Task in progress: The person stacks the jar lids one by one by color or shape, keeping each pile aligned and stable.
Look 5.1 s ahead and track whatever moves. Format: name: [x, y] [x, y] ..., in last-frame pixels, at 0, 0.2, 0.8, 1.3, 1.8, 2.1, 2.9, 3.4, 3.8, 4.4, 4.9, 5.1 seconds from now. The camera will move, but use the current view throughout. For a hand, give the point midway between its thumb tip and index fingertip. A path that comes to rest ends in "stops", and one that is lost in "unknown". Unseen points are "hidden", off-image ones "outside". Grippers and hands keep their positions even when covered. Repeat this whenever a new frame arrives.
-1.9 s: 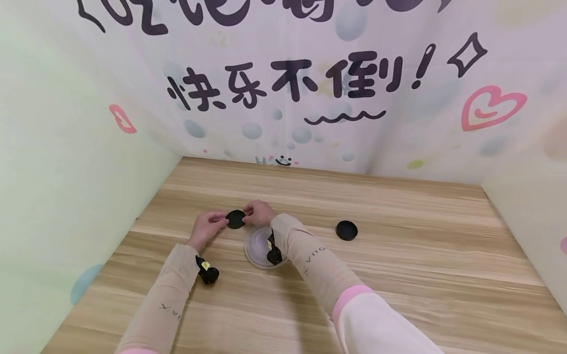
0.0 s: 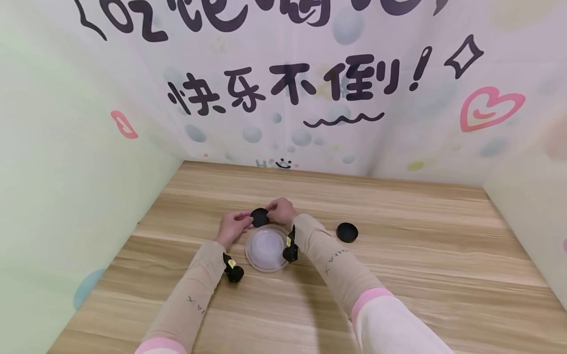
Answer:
black round jar lid: [260, 217] [262, 213] [275, 198] [299, 194] [327, 202] [339, 211] [349, 226] [349, 228] stops
left hand: [252, 215] [254, 210] [267, 195] [291, 190] [318, 198] [330, 207] [342, 220] stops
right hand: [266, 213] [269, 208] [282, 193] [306, 189] [333, 197] [346, 206] [357, 220] [356, 224] stops

